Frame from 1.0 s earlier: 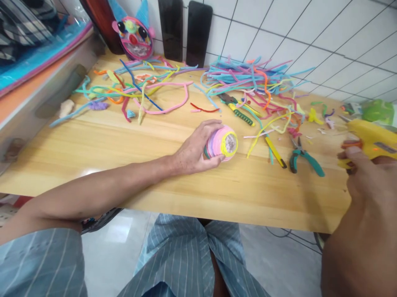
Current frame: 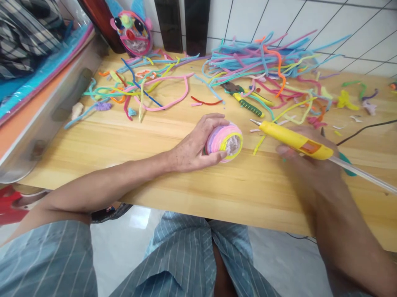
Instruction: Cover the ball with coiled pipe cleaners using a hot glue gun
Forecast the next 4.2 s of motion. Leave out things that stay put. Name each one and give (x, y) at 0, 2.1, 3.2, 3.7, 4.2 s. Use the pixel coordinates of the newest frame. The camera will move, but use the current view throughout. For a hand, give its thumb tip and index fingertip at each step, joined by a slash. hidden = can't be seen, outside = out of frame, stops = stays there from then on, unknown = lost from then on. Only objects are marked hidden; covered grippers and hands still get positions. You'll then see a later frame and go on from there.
yellow hot glue gun: (295, 141) hidden (288, 156) stops

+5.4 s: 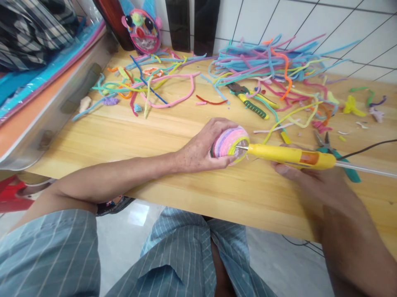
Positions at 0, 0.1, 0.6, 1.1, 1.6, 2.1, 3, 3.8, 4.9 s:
yellow hot glue gun: (290, 156) (290, 156) (289, 155) (289, 154) (289, 154) (290, 154) (291, 154) (291, 153) (380, 139)
right hand: (271, 165)/(275, 168) (271, 164)/(276, 167) (270, 163)/(274, 165) (270, 163)/(274, 165) (270, 163)/(274, 165) (272, 163)/(273, 165) (272, 163)/(274, 165) (271, 164)/(275, 164) (363, 155)/(327, 150)

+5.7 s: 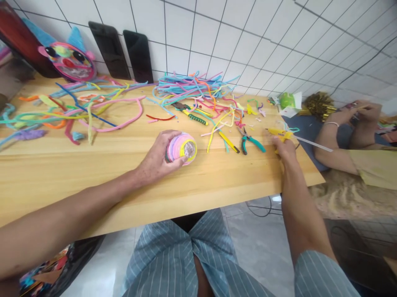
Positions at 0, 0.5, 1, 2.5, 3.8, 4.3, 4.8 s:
yellow hot glue gun: (268, 133) (277, 137) stops
long yellow pipe cleaner: (218, 124) (218, 124) (214, 123) (208, 120) (216, 127) (217, 128) (222, 128)

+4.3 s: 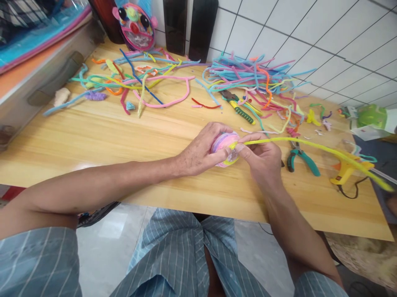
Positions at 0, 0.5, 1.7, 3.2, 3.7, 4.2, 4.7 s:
long yellow pipe cleaner: (313, 144) (320, 144) (312, 140) (303, 139) (304, 136) (304, 136) (282, 140)
left hand: (232, 152)/(235, 136) (232, 153)/(235, 137) (230, 152)/(232, 137) (226, 153)/(233, 134) (226, 156)/(233, 135) (234, 155)/(231, 137) (227, 154)/(226, 135)

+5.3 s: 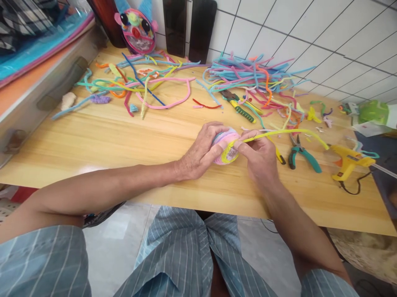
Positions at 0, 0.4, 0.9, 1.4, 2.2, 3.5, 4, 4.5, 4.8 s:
long yellow pipe cleaner: (283, 131) (289, 134) (284, 134) (284, 135) (285, 136) (285, 141) (281, 142) stops
left hand: (226, 146)/(230, 132) (228, 150)/(232, 133) (231, 155)/(233, 134) (229, 160)/(234, 134) (230, 152)/(233, 134) (234, 150)/(237, 137) (228, 150)/(233, 133) (228, 154)/(235, 133) (229, 154)/(235, 134)

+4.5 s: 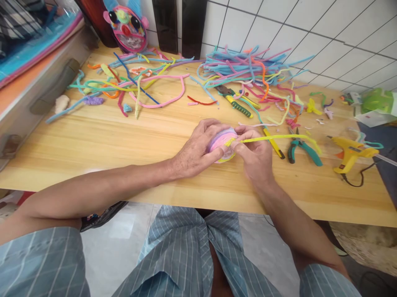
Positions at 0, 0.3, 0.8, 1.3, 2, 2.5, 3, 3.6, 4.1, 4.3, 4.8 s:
ball wrapped in pastel pipe cleaners: (222, 144) (220, 145) (220, 143) (217, 143) (220, 133) stops
yellow hot glue gun: (352, 152) (352, 152) (352, 152) (330, 152) (284, 153) (267, 145) stops
long yellow pipe cleaner: (279, 137) (278, 136) (278, 107) (272, 113) (283, 102) (279, 107) (294, 95) (286, 98) (289, 96) (290, 96) (285, 98)
left hand: (224, 150)/(231, 128) (225, 150)/(231, 130) (222, 144)/(224, 125) (221, 146)/(223, 125) (220, 140)/(221, 115) (222, 143)/(225, 116) stops
right hand: (230, 143)/(235, 145) (229, 142)/(234, 144) (271, 144)/(276, 140) unknown

